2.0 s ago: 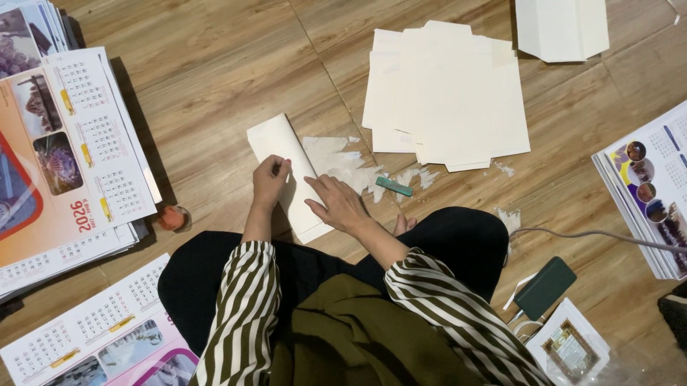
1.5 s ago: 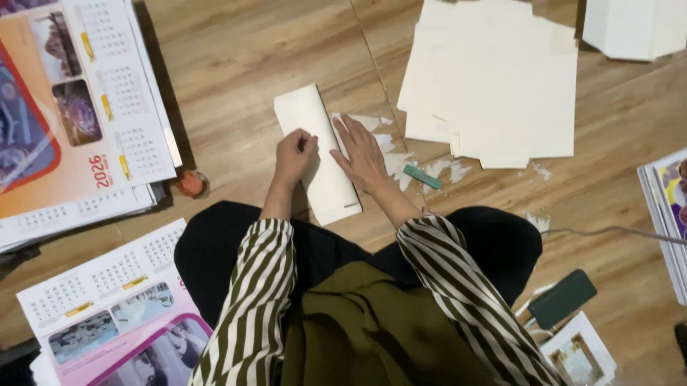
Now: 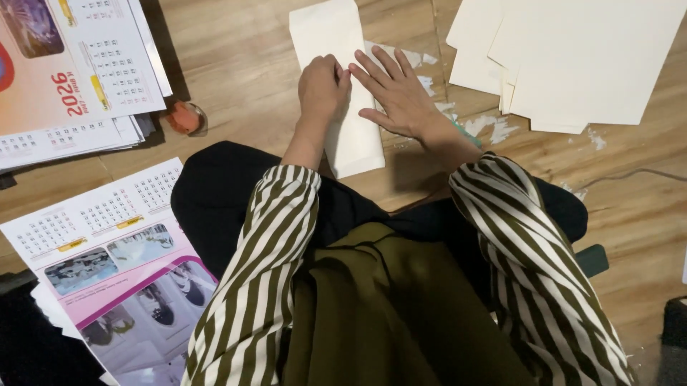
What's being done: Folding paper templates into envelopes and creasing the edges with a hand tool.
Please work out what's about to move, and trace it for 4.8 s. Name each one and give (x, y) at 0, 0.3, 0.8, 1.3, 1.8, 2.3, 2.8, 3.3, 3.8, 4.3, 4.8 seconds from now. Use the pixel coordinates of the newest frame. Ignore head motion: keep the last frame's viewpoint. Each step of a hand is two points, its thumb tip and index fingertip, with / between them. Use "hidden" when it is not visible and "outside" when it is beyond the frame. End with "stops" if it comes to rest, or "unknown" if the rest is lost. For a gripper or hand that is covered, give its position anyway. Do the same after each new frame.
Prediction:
left hand: (344, 73)/(338, 81) (346, 72)/(339, 78) (353, 81)/(345, 84) (354, 84)/(345, 88) (352, 87)/(344, 89) (360, 87)/(346, 91) (355, 90)/(342, 94) (356, 90)/(341, 94) (351, 83)/(339, 87) stops
right hand: (359, 110)/(353, 66) (368, 134)/(356, 87) (370, 134)/(359, 87) (372, 133)/(361, 89) (370, 129)/(361, 82) (372, 159)/(357, 113) (384, 148)/(364, 119) (411, 142)/(385, 134) (411, 158)/(384, 135) (410, 172)/(382, 139) (393, 151)/(376, 105)

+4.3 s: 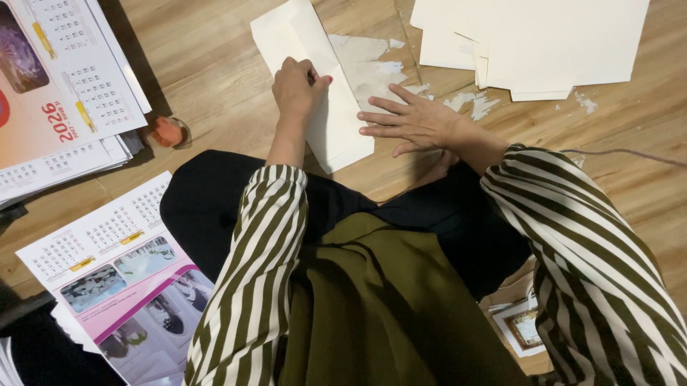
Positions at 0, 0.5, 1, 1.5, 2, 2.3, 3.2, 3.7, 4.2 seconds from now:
small green creasing tool: (437, 113) (437, 113) (437, 113) (437, 113) (437, 113) (437, 113) (406, 113) (388, 114) (357, 85)
left hand: (326, 78)/(316, 85) (327, 77)/(315, 84) (330, 81)/(317, 88) (329, 79)/(309, 67) (326, 79)/(319, 25) (325, 76)/(320, 27) (351, 109)/(325, 40) (347, 116)/(324, 36) (350, 116)/(318, 38)
right hand: (394, 159)/(363, 129) (371, 139)/(351, 95) (332, 96)/(322, 43) (315, 84)/(309, 25) (363, 134)/(342, 88) (377, 161)/(351, 119) (388, 155)/(366, 105) (384, 111)/(377, 96) (356, 80)/(346, 70)

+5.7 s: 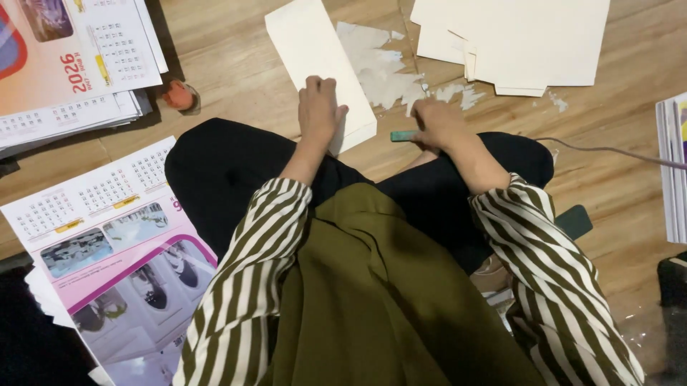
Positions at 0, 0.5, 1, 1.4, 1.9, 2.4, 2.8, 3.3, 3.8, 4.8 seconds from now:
cream paper envelope: (321, 73) (323, 72) (308, 62) (313, 55) (350, 86) (364, 120) (363, 109) (318, 60) (332, 78) (329, 73)
small green creasing tool: (409, 136) (444, 147) stops
left hand: (344, 108)/(334, 85) (319, 112)/(303, 106) (335, 114)/(329, 113) (338, 118)/(330, 111) (334, 106)/(321, 103) (343, 109)/(335, 121) (338, 99)/(333, 111) (323, 107)/(315, 102) (332, 117)/(328, 109) (364, 97)/(270, 83)
right hand: (414, 138)/(417, 117) (367, 120)/(377, 112) (369, 110)/(372, 102) (368, 117)/(372, 114) (376, 104)/(372, 97) (386, 73)/(393, 59) (385, 78)/(394, 53) (387, 74)/(393, 57) (376, 88)/(379, 65) (387, 78)/(380, 70)

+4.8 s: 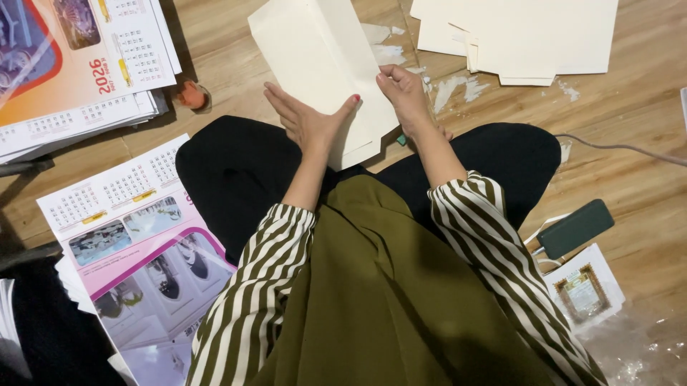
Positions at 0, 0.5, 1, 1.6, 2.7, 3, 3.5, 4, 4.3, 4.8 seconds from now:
cream paper envelope: (325, 75) (345, 76) (334, 82) (332, 83) (336, 76) (335, 75) (335, 75) (335, 75) (335, 77) (338, 71)
left hand: (359, 98)/(270, 85) (308, 94)/(294, 61) (260, 105)/(278, 92) (259, 103)/(278, 91) (276, 103)/(293, 93) stops
right hand: (379, 79)/(373, 71) (393, 79)/(389, 73) (399, 80)/(397, 72) (397, 80)/(395, 72) (399, 77)/(396, 69) (400, 76)/(396, 68) (399, 77)/(396, 68) (399, 78)/(396, 69) (394, 73)/(388, 73) (370, 86)/(380, 70)

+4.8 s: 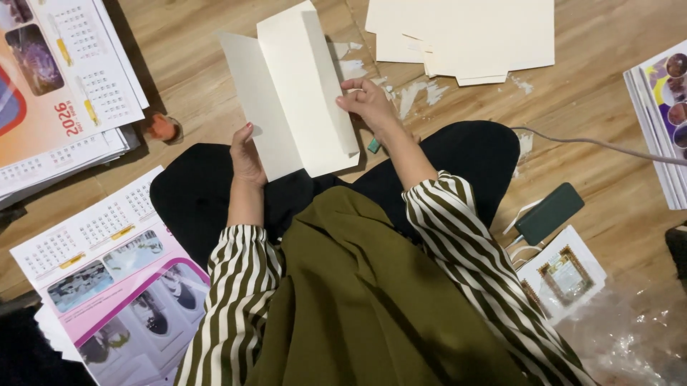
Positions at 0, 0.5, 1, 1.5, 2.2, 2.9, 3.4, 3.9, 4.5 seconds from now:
cream paper envelope: (303, 92) (306, 96) (305, 97) (307, 97) (312, 100) (310, 83) (289, 70) (291, 65) (295, 74)
left hand: (247, 128)/(261, 114) (252, 128)/(266, 115) (252, 128)/(266, 115) (257, 128)/(272, 116) (294, 135)/(303, 123) (299, 136)/(297, 120) (286, 118)/(262, 96) (306, 134)/(303, 131) (297, 144)/(280, 133)
right hand: (335, 103)/(343, 86) (335, 108)/(338, 97) (334, 107)/(337, 98) (333, 107)/(337, 99) (334, 104)/(334, 104) (336, 104)/(342, 80) (320, 124)/(318, 124) (317, 126)/(323, 125) (335, 129)/(350, 100)

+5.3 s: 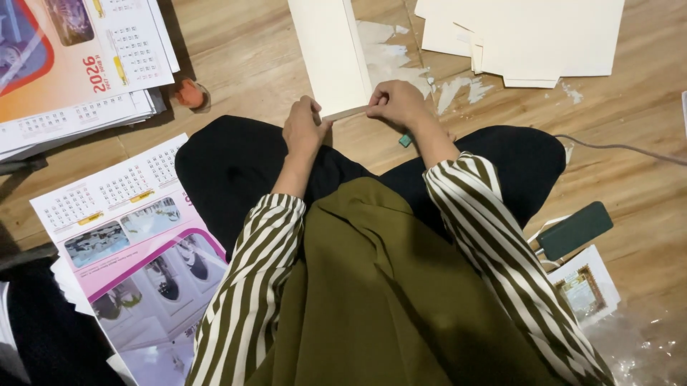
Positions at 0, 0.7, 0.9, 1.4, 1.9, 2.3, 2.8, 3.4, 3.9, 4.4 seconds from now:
cream paper envelope: (331, 45) (350, 51) (370, 80) (363, 52) (345, 45) (343, 37) (347, 42) (354, 38) stops
left hand: (330, 122)/(318, 114) (348, 104)/(335, 110) (320, 112)/(312, 106) (346, 116)/(326, 75) (337, 117)/(339, 114) (334, 112)/(335, 109) (338, 109)/(338, 107) (317, 118)/(315, 106) (349, 160)/(326, 156) (367, 184)/(337, 172)
right hand: (369, 116)/(373, 108) (364, 101)/(370, 96) (406, 74)/(463, 4) (367, 107)/(373, 97) (368, 110)/(386, 71) (357, 112)/(363, 103) (362, 110)/(373, 94) (393, 108)/(391, 95) (408, 126)/(416, 112) (420, 144)/(433, 126)

